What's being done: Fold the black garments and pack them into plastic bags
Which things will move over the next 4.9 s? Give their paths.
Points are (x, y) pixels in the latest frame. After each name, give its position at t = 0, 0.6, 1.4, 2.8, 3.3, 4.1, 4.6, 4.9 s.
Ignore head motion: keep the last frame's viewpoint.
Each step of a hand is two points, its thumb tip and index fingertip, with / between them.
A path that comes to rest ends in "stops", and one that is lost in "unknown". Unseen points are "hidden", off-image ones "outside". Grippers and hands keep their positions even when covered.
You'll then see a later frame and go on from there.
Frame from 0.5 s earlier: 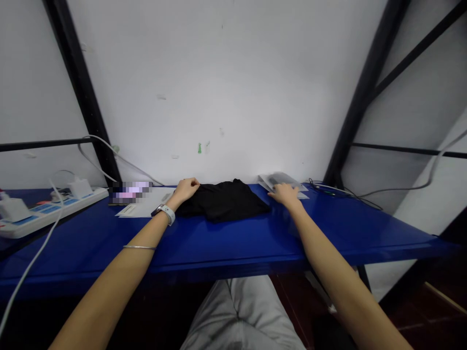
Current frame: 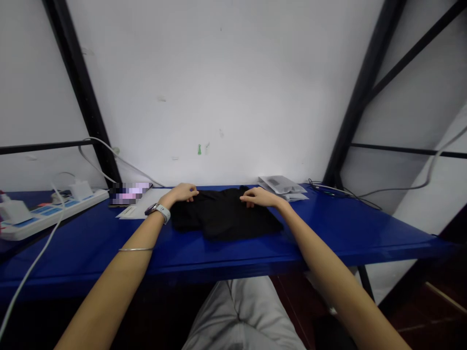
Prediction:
black garment: (223, 210) (226, 222) (224, 224) (220, 197) (230, 190) (233, 197) stops
left hand: (199, 194)/(197, 198) (190, 193)/(189, 193) (189, 219)/(194, 213) (210, 184)/(210, 190) (207, 168)/(218, 170) (171, 198)/(170, 197) (170, 203)/(169, 203) (169, 204)/(169, 203)
right hand: (240, 199)/(243, 205) (250, 196)/(248, 195) (257, 223)/(249, 222) (225, 187)/(229, 188) (231, 188)/(230, 181) (234, 204)/(232, 191) (237, 203)/(232, 195) (230, 205)/(233, 193)

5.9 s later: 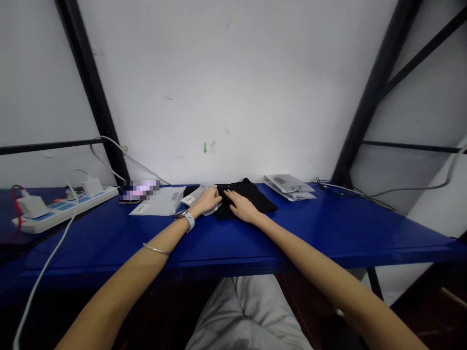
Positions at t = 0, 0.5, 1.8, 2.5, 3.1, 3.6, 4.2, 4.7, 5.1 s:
frosted plastic bag with label: (201, 198) (204, 197) (216, 191) (216, 191) (216, 190) (215, 191) (222, 187) (223, 192) (235, 177)
left hand: (219, 198)/(217, 201) (221, 191)/(221, 196) (226, 195)/(226, 197) (222, 193)/(224, 196) (222, 204)/(220, 201) (213, 200)/(213, 202) (209, 186)/(203, 187) (211, 194)/(216, 189) (211, 181)/(218, 173)
right hand: (232, 203)/(223, 189) (224, 204)/(213, 199) (228, 195)/(228, 193) unknown

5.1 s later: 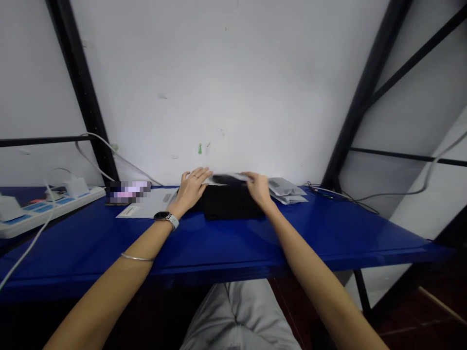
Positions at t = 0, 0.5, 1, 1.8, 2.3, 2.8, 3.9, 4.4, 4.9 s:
frosted plastic bag with label: (230, 179) (281, 179) stops
black garment: (223, 202) (223, 202) (223, 202) (228, 207) (226, 214) (224, 203) (227, 213) (214, 198) (220, 198)
left hand: (205, 183)/(212, 175) (206, 199)/(209, 197) (206, 202)/(209, 201) (209, 207)/(208, 210) (191, 190)/(196, 190) (193, 193)/(195, 190) (188, 200)/(193, 195) (193, 181)/(190, 179) (204, 179)/(203, 182)
right hand: (250, 180)/(242, 173) (285, 187)/(283, 186) (281, 186)/(287, 187) unknown

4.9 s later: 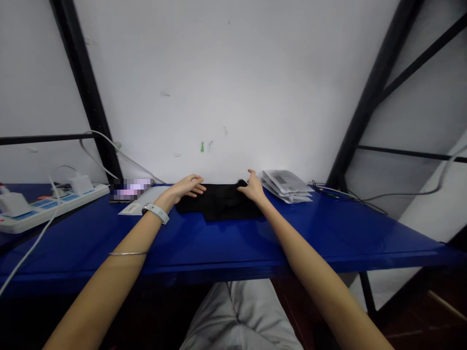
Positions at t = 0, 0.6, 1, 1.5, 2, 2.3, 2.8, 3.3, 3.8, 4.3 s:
black garment: (223, 196) (226, 196) (241, 191) (243, 198) (244, 196) (240, 196) (231, 187) (220, 200) stops
frosted plastic bag with label: (145, 201) (145, 201) (145, 201) (154, 201) (154, 201) (194, 199) (200, 200) (198, 197) (204, 197) (199, 198)
left hand: (206, 177)/(205, 181) (219, 181)/(221, 184) (204, 169)/(208, 173) (172, 194)/(168, 194) (171, 192)/(167, 194) (207, 196)/(205, 199) (218, 200)/(214, 203) (209, 188)/(208, 193) (218, 190)/(218, 194) (212, 196)/(210, 198)
right hand: (240, 187)/(248, 170) (218, 206)/(226, 193) (248, 185)/(243, 176) (243, 203)/(240, 192) (248, 196)/(244, 193) (244, 197)/(244, 186) (238, 193)/(232, 181) (233, 213)/(212, 207) (216, 196)/(215, 195) (221, 203)/(216, 194)

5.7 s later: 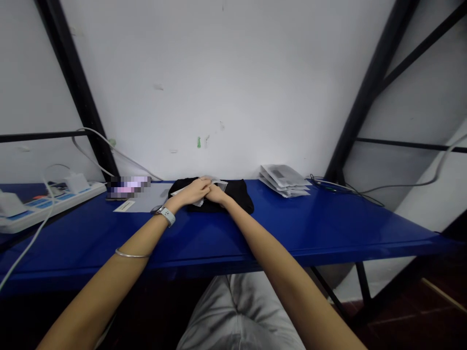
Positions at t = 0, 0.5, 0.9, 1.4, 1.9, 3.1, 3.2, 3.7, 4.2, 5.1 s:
frosted plastic bag with label: (200, 191) (199, 190) (205, 186) (210, 184) (208, 188) (286, 168) stops
black garment: (221, 205) (221, 205) (221, 205) (221, 205) (221, 205) (221, 205) (219, 198) (223, 231) (222, 197) (216, 204)
left hand: (210, 187)/(209, 192) (200, 206)/(200, 198) (199, 196)/(196, 196) (194, 189)/(184, 188) (194, 190)/(204, 184) (205, 200)/(204, 198) (206, 199)/(204, 201) (190, 205)/(187, 201) (188, 174)/(191, 174) (215, 200)/(216, 201)
right hand: (204, 193)/(197, 192) (215, 198)/(211, 191) (203, 196)/(200, 194) (236, 184)/(234, 184) (217, 193)/(215, 185) (258, 181)/(253, 172) (239, 190)/(234, 183) (248, 196)/(238, 187) (261, 174)/(255, 173) (227, 208)/(220, 202)

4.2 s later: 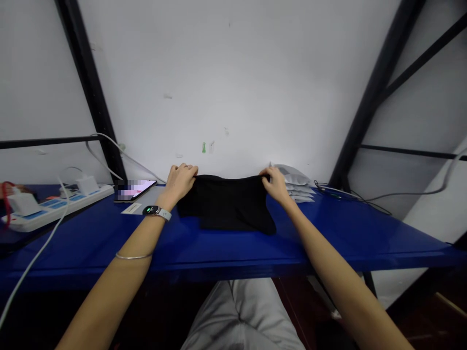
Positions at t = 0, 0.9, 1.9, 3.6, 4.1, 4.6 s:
black garment: (228, 202) (222, 209) (222, 201) (221, 199) (216, 196) (216, 198)
left hand: (193, 178)/(196, 179) (219, 204)/(220, 206) (224, 212)/(224, 210) unknown
right hand: (264, 179)/(258, 179) (231, 213)/(224, 207) (237, 200)/(227, 200) (216, 200)/(208, 198) (234, 184)/(233, 182) (233, 187)/(233, 183)

